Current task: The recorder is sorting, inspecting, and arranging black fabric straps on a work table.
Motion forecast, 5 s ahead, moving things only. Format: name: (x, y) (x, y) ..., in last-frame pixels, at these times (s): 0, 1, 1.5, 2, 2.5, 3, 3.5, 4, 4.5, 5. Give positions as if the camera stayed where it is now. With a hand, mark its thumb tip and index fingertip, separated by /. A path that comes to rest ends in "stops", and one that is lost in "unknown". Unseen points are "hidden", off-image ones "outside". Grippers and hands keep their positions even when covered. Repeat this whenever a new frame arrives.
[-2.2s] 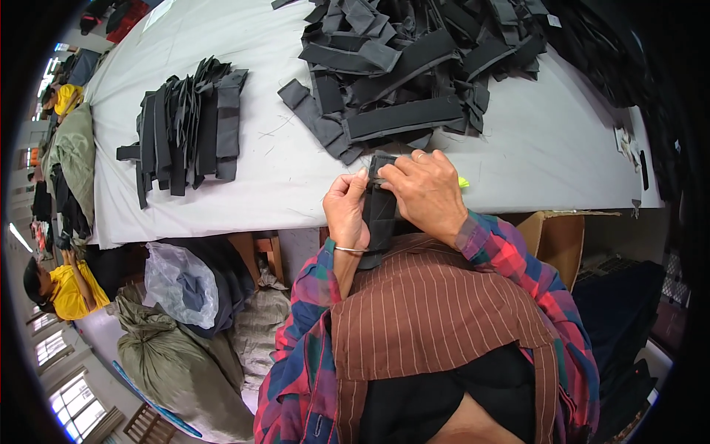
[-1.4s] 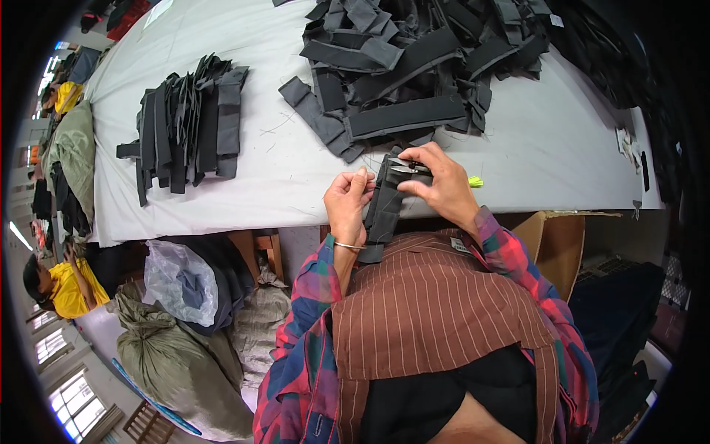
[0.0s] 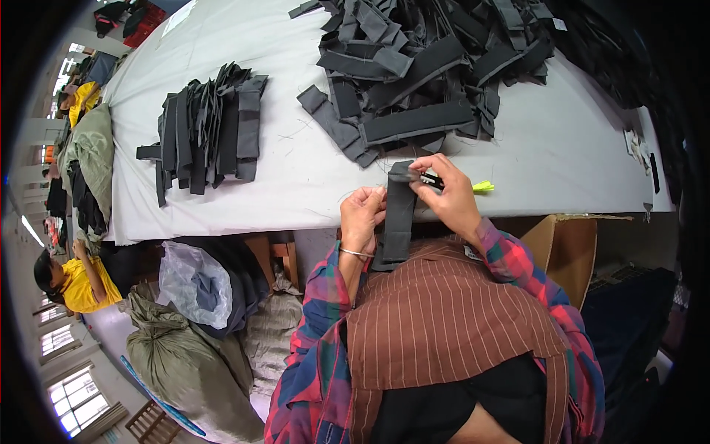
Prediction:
black and gray fabric strap: (397, 216) (395, 217) (397, 215) (405, 188) (394, 195) (402, 202) (404, 177) (399, 196) (391, 177) (391, 142)
thread snips with yellow-green ribbon: (430, 180) (396, 195) (422, 177) (435, 160) (432, 215) (435, 164) (446, 127) (410, 184) (479, 160) (454, 172)
left hand: (378, 188)/(381, 194) (374, 187)/(378, 193) (372, 192)/(369, 188) (380, 197)/(384, 189) (389, 199)/(405, 185) (408, 210)/(413, 204) (395, 199)/(397, 180) (404, 200)/(401, 182) (384, 180)/(384, 171) (391, 178)/(373, 157)
right hand: (415, 183)/(415, 170) (403, 201)/(397, 190) (411, 185)/(411, 172) (421, 171)/(421, 161) (413, 222)/(411, 218) (415, 168)/(414, 162) (423, 136)/(425, 139) (420, 177)/(414, 169) (453, 149)/(465, 155) (425, 171)/(419, 161)

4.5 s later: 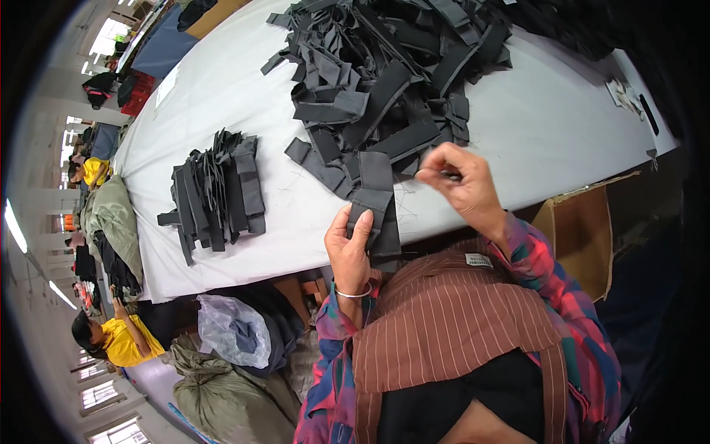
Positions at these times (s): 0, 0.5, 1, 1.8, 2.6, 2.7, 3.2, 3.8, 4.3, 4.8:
black and gray fabric strap: (375, 209) (362, 181) (338, 195) (353, 192) (349, 201) (349, 202) (350, 212) (352, 227) (328, 219) (329, 216)
thread snips with yellow-green ribbon: (446, 174) (422, 193) (402, 207) (399, 195) (394, 207) (393, 204) (387, 209) (401, 218) (398, 210) (389, 208)
left hand: (368, 213)/(368, 205) (372, 211)/(352, 196) (355, 207)/(339, 198) (371, 216)/(349, 199) (340, 207)/(337, 197) (339, 207)/(336, 198) (339, 211)/(337, 201) (331, 213)/(334, 205) (346, 228)/(332, 219) (355, 231)/(329, 213)
right hand: (419, 171)/(433, 172) (397, 199)/(386, 193) (388, 229)/(375, 204) (386, 209)/(383, 202) (378, 221)/(378, 210) (381, 214)/(379, 200) (391, 212)/(384, 201) (397, 227)/(392, 213) (396, 216)/(393, 205) (388, 212)/(392, 204)

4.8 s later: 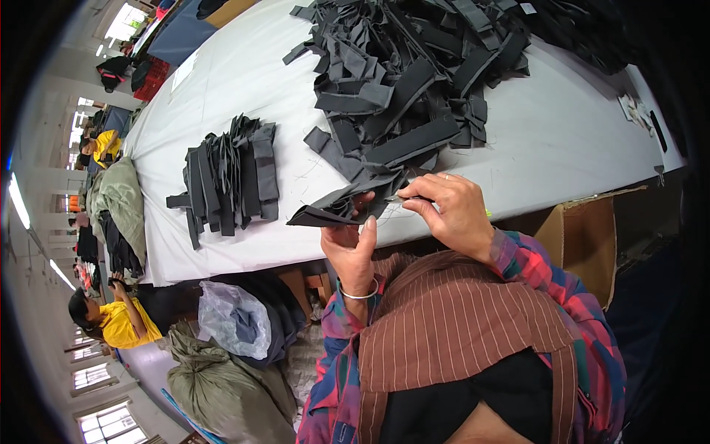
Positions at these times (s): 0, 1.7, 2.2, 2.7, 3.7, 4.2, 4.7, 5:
black and gray fabric strap: (348, 202) (354, 208) (378, 217) (383, 224) (398, 231) (402, 239) (394, 250) (405, 258)
thread snips with yellow-green ribbon: (408, 199) (411, 187) (391, 186) (391, 183) (382, 201) (401, 173) (413, 178) (429, 187)
left hand: (373, 219)/(349, 199) (351, 207)/(345, 193) (368, 209)/(357, 201) (373, 211)/(364, 203) (389, 218)/(362, 184) (397, 232)/(379, 189) (385, 254)/(385, 200) (403, 258)/(412, 202)
right hand: (407, 203)/(412, 195) (409, 194)/(402, 184) (398, 190)/(391, 177) (397, 185)/(391, 173) (391, 203)/(390, 193) (405, 177)/(404, 168) (410, 187)/(406, 178) (429, 190)/(423, 182)

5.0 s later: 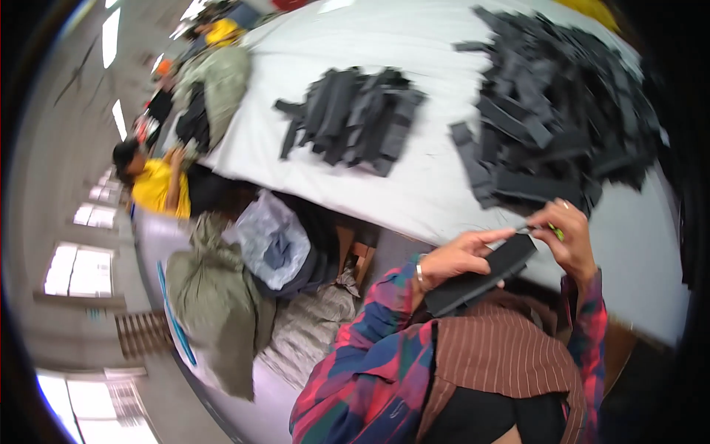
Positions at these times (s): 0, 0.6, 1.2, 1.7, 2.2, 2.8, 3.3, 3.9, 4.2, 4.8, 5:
black and gray fabric strap: (484, 275) (492, 256) (486, 239) (488, 238) (490, 238) (492, 247) (491, 247) (493, 248) (486, 238) stops
thread snips with yellow-green ribbon: (537, 229) (514, 250) (509, 240) (509, 245) (507, 248) (506, 233) (508, 233) (506, 233) (520, 231) stops
left hand: (485, 274)/(513, 232) (487, 226)/(501, 220) (490, 218)/(488, 195) (490, 219)/(487, 195) (489, 224)/(486, 197) (490, 244)/(493, 203) (490, 246)/(495, 204) (490, 247)/(498, 207) (483, 243)/(491, 205) (477, 239)/(483, 202) (475, 240)/(482, 204)
right hand: (535, 231)/(535, 222) (513, 246)/(507, 235) (508, 246)/(514, 235) (508, 251)/(515, 244) (507, 252)/(514, 246) (504, 235)/(509, 229) (507, 235)/(511, 229) (504, 235)/(510, 231) (514, 234)/(518, 228) stops

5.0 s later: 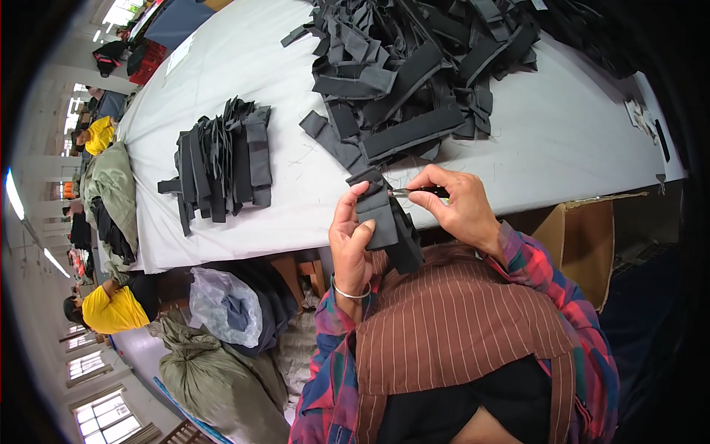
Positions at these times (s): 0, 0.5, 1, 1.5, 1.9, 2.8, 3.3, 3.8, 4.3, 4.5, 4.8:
black and gray fabric strap: (386, 220) (388, 222) (388, 220) (413, 208) (399, 209) (393, 207) (394, 211) (387, 210) (396, 203) (397, 201) (401, 210)
thread snips with yellow-green ribbon: (417, 192) (409, 199) (413, 188) (432, 155) (425, 205) (430, 183) (421, 191) (427, 192) (441, 193) (415, 208) (415, 197)
left hand: (372, 224)/(362, 184) (375, 225)/(364, 180) (377, 226)/(357, 176) (403, 233)/(394, 184) (391, 190)/(397, 187) (377, 192)/(385, 201) (380, 197)/(387, 206) (364, 197)/(371, 191) (385, 210)/(371, 180) (394, 214)/(375, 170) (391, 214)/(379, 171)
right hand: (414, 198)/(417, 189) (412, 202)/(416, 193) (408, 195)/(410, 177) (417, 158)/(423, 159) (425, 201)/(413, 192) (435, 191)/(432, 176) (433, 191)/(424, 185) (419, 196)/(422, 188) (431, 190)/(427, 182) (422, 199)/(408, 197) (420, 186)/(418, 183)

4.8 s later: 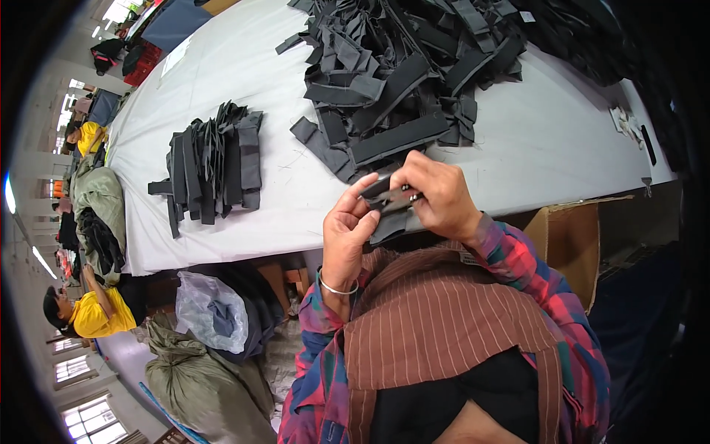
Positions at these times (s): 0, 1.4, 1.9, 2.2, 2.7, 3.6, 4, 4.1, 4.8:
black and gray fabric strap: (387, 211) (370, 196) (372, 204) (371, 202) (373, 193) (367, 187) stops
thread snips with yellow-green ribbon: (401, 199) (418, 215) (410, 210) (425, 187) (410, 213) (398, 212) (397, 212) (397, 212) (402, 225)
left hand: (377, 216)/(366, 174) (349, 192)/(354, 206) (346, 205)/(344, 195) (359, 215)/(350, 197) (376, 212)/(362, 187) (379, 218)/(375, 204) (380, 221)/(375, 206) (379, 220)/(374, 205) (369, 211)/(357, 194)
right hand: (405, 188)/(404, 185) (391, 227)/(394, 226) (388, 220)/(388, 214) (402, 196)/(403, 184) (408, 214)/(398, 206) (399, 217)/(398, 207) (397, 218)/(398, 207) (397, 218)/(398, 208) (399, 229)/(391, 222)

